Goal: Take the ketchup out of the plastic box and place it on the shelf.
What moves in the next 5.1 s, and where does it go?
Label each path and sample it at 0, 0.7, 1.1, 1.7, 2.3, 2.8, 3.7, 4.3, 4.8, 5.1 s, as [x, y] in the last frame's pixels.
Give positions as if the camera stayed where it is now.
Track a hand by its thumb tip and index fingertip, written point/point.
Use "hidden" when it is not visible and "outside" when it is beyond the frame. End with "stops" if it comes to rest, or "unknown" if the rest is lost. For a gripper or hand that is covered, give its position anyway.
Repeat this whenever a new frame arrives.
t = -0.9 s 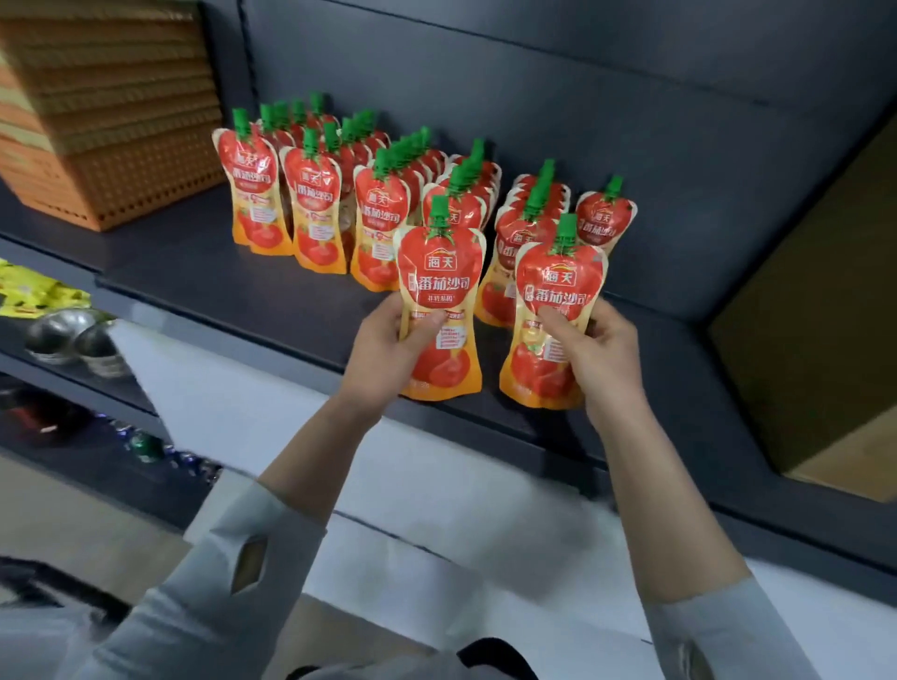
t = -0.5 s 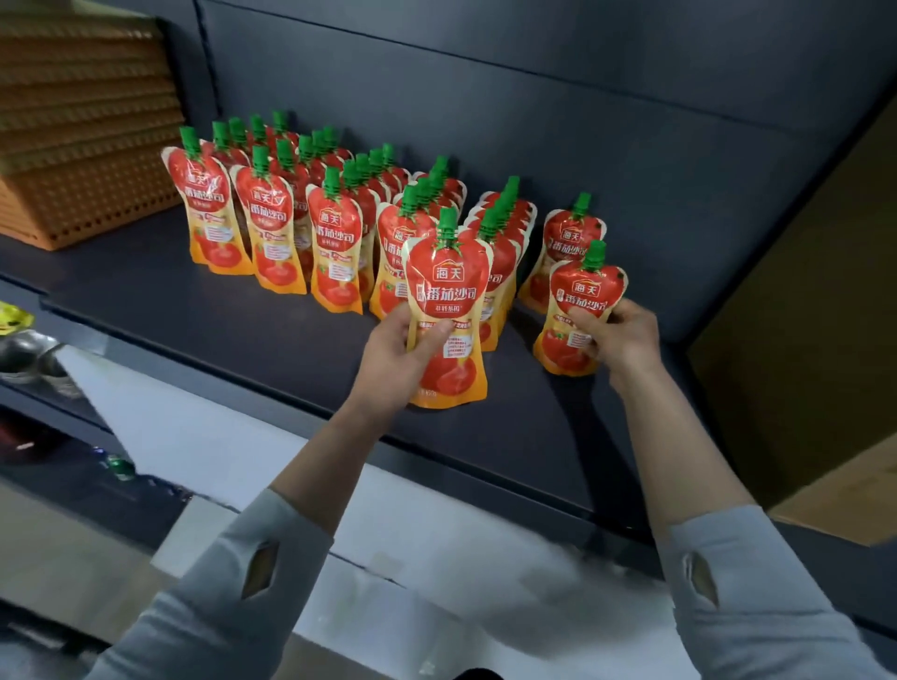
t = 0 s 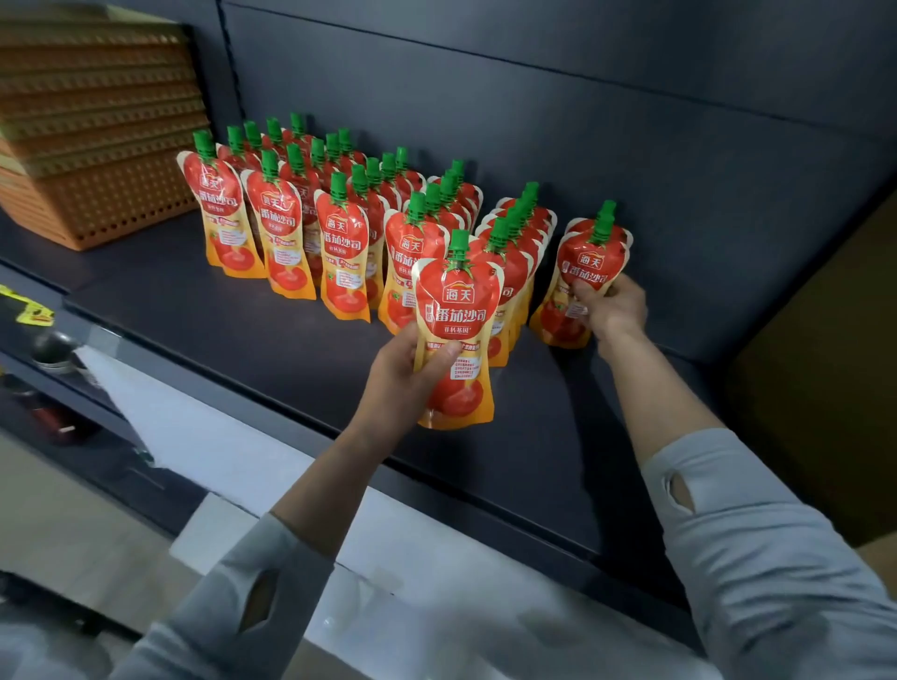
red ketchup pouch with green cap: [455, 338] [515, 370] [600, 354] [576, 296] stops
left hand: [456, 344]/[453, 320] [518, 377]/[511, 356] [561, 397]/[553, 363] [567, 380]/[549, 330] [564, 382]/[547, 332] [444, 399]/[453, 369] outside outside outside outside
right hand: [574, 280]/[584, 275] [546, 311]/[540, 317] [632, 306]/[627, 312] [606, 261]/[601, 258] [601, 261]/[605, 251] [556, 363]/[561, 347] outside outside outside outside

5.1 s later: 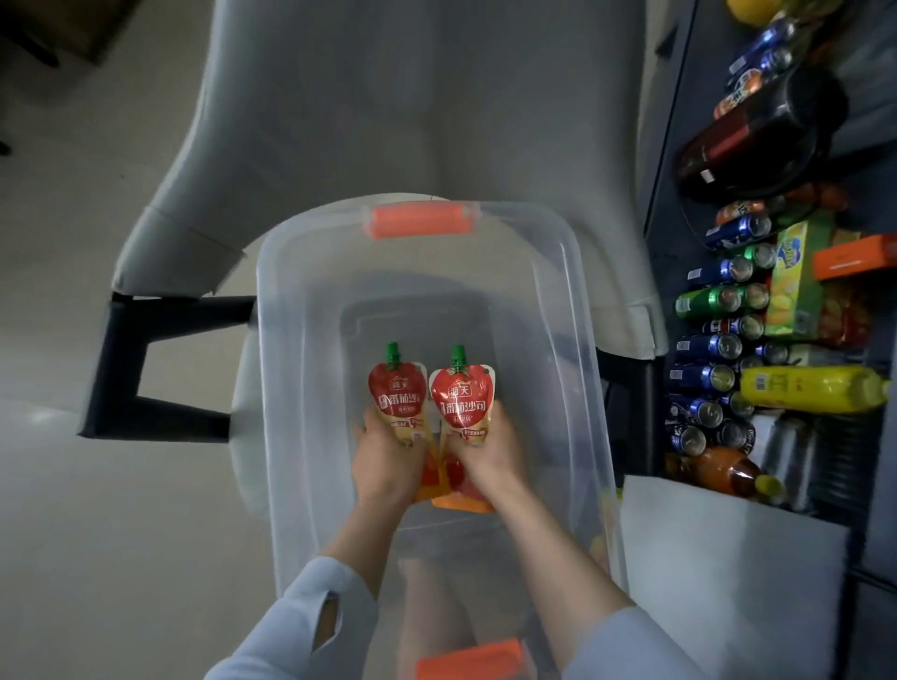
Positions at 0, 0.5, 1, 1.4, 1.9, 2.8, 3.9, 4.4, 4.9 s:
red ketchup pouch with green cap: [464, 430] outside hidden hidden hidden hidden hidden hidden hidden
red ketchup pouch with green cap: [405, 421] [425, 574] hidden hidden hidden hidden hidden hidden hidden
left hand: [422, 432]/[390, 411] [439, 565]/[430, 547] unknown
right hand: [440, 435]/[460, 410] [596, 600]/[592, 573] unknown

